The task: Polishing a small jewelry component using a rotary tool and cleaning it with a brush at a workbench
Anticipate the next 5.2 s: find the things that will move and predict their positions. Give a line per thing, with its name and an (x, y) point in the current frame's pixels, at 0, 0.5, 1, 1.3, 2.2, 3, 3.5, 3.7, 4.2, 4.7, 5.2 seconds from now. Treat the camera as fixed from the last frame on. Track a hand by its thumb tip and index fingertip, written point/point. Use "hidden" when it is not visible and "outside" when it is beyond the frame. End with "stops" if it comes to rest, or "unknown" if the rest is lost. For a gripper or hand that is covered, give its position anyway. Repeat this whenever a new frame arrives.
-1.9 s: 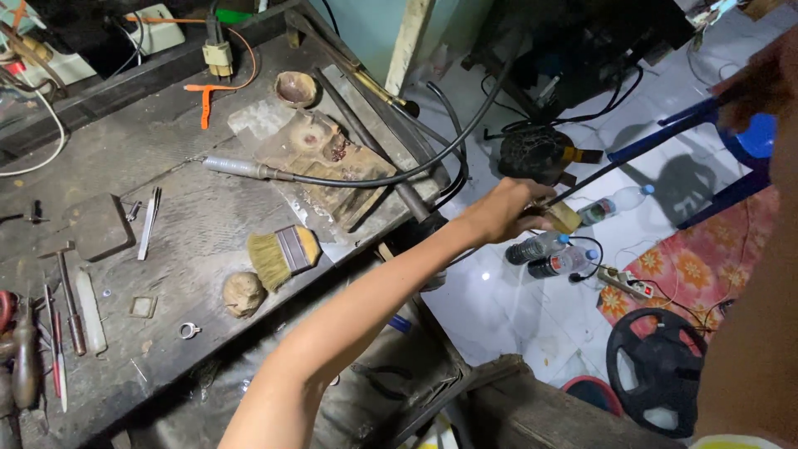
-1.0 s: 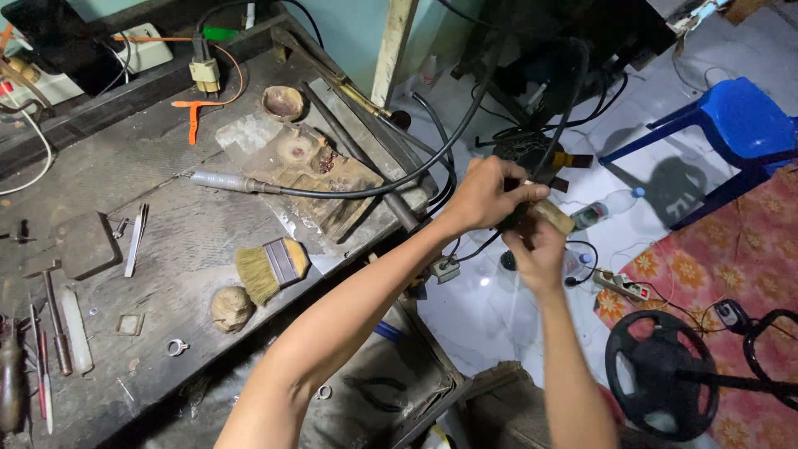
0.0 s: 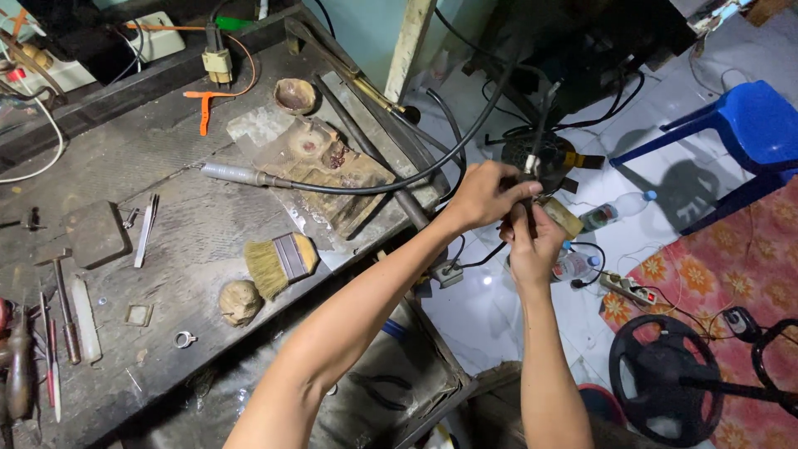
grey foot pedal housing: (448, 274) (451, 287) (465, 296) (464, 292) (470, 306) (529, 243) (539, 281) (522, 303) (444, 321) (360, 349) (361, 345)
grey rectangular pedal cover plate: hidden hidden hidden hidden hidden hidden hidden hidden hidden (362, 354) (352, 341)
black power cord: (489, 256) (499, 269) (506, 280) (505, 279) (522, 291) (606, 234) (658, 199) (600, 175) (499, 233) (403, 263) (396, 275)
left hand: (538, 188)/(519, 194) (560, 182)/(541, 184) (573, 204)/(561, 213) (568, 188)/(567, 202) (527, 147)/(521, 174) (531, 273)/(514, 226) (540, 319)/(535, 270) (546, 328)/(528, 307) (460, 313)/(455, 320) (362, 387)/(328, 357) (361, 384)/(319, 349)
right hand: (518, 203)/(509, 217) (541, 203)/(527, 209) (565, 218)/(546, 231) (564, 208)/(549, 226) (585, 236)/(567, 243) unknown

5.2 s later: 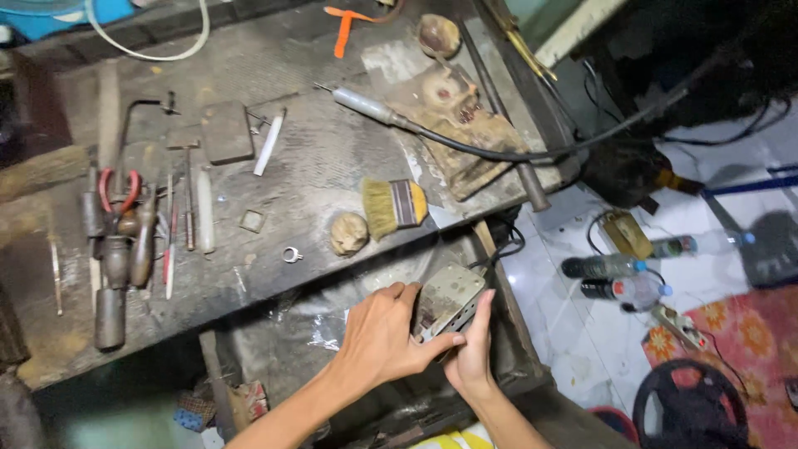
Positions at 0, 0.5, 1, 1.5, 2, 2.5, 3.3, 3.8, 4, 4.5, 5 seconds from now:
grey foot pedal housing: (446, 303) (432, 281) (407, 281) (397, 312) (420, 289) (423, 284) (419, 277) (421, 275) (421, 276) (420, 276) (424, 282)
grey rectangular pedal cover plate: (449, 297) (431, 279) (405, 281) (393, 313) (276, 325) (221, 274) (202, 255) stops
black power cord: (511, 244) (495, 230) (481, 237) (484, 255) (489, 257) (490, 265) (485, 259) (484, 255) (483, 257) (482, 257) (489, 261)
left hand: (461, 340)/(416, 296) (431, 322)/(390, 278) (394, 325)/(363, 279) (380, 361)/(340, 313) (286, 372)/(243, 319) (190, 285)/(222, 285) (168, 280)/(163, 265) (222, 296)/(165, 258) (222, 295)/(167, 259) (303, 309)/(265, 270) (381, 310)/(384, 263)
right hand: (492, 296)/(454, 277) (470, 286)/(422, 274) (406, 326)/(401, 261) (404, 340)/(396, 280) (428, 322)/(431, 260) (426, 326)/(431, 259) (425, 306)/(431, 249) (427, 303)/(432, 248) (425, 305)/(432, 249) (427, 303)/(432, 248) (429, 320)/(432, 254)

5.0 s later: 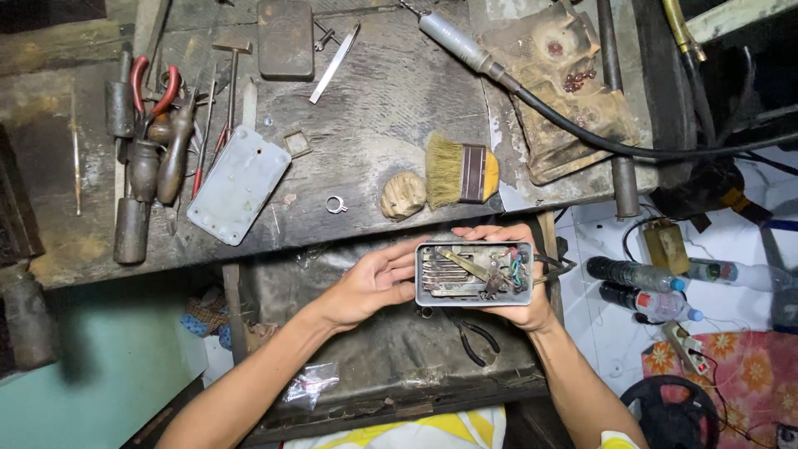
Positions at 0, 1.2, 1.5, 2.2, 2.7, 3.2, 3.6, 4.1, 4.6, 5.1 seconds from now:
left hand: (420, 292)/(431, 239) (420, 298)/(430, 249) (419, 298)/(428, 246) (417, 299)/(424, 246) (422, 318)/(429, 246) (423, 321)/(429, 247) (424, 320)/(427, 247) (423, 317)/(429, 259) (423, 313)/(429, 259) (420, 321)/(422, 253)

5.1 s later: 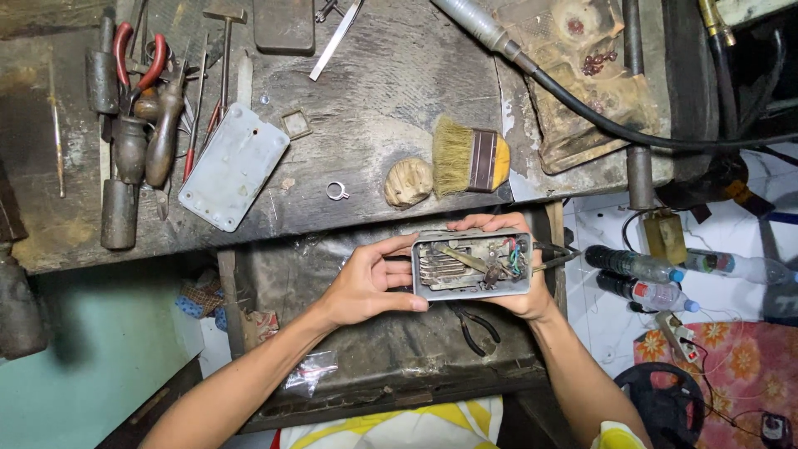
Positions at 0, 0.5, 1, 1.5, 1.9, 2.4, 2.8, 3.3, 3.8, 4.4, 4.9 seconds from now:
grey foot pedal housing: (473, 264) (472, 261) (470, 256) (470, 249) (467, 242) (469, 247) (472, 251) (474, 254) (471, 254) stops
left hand: (422, 314)/(425, 243) (425, 312)/(429, 240) (423, 303)/(428, 240) (424, 292)/(423, 244) (422, 280)/(424, 249) (425, 290)/(422, 246) (428, 300)/(422, 239) (427, 303)/(419, 232) (425, 300)/(418, 223) stops
right hand: (471, 304)/(486, 235) (468, 301)/(487, 229) (461, 300)/(483, 226) (458, 288)/(474, 228) (452, 286)/(469, 232) (454, 291)/(470, 225) (458, 297)/(481, 216) (462, 296)/(485, 218) (466, 294)/(488, 219) (463, 292)/(484, 220) (460, 288)/(482, 220)

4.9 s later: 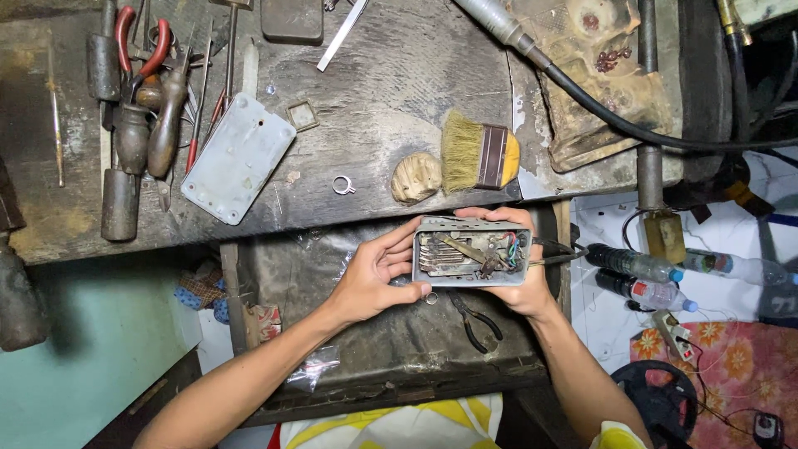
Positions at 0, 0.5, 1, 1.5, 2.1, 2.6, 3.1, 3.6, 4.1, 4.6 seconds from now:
left hand: (428, 295)/(423, 217) (428, 295)/(423, 219) (430, 283)/(423, 220) (427, 278)/(424, 219) (428, 273)/(423, 222) (423, 260)/(421, 221) (428, 279)/(422, 222) (429, 271)/(425, 221) (427, 293)/(425, 227) (428, 286)/(423, 222)

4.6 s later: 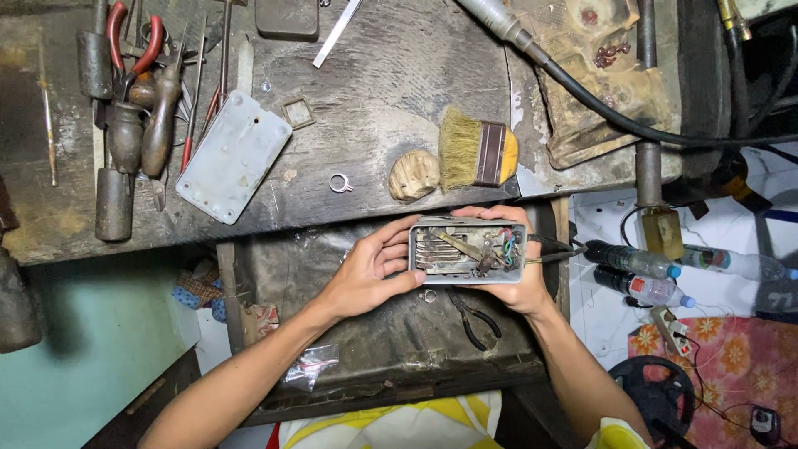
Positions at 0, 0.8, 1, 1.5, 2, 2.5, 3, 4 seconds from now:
left hand: (426, 285)/(422, 220) (428, 276)/(431, 242) (426, 267)/(422, 271) (436, 290)/(428, 257) (419, 279)/(421, 235) stops

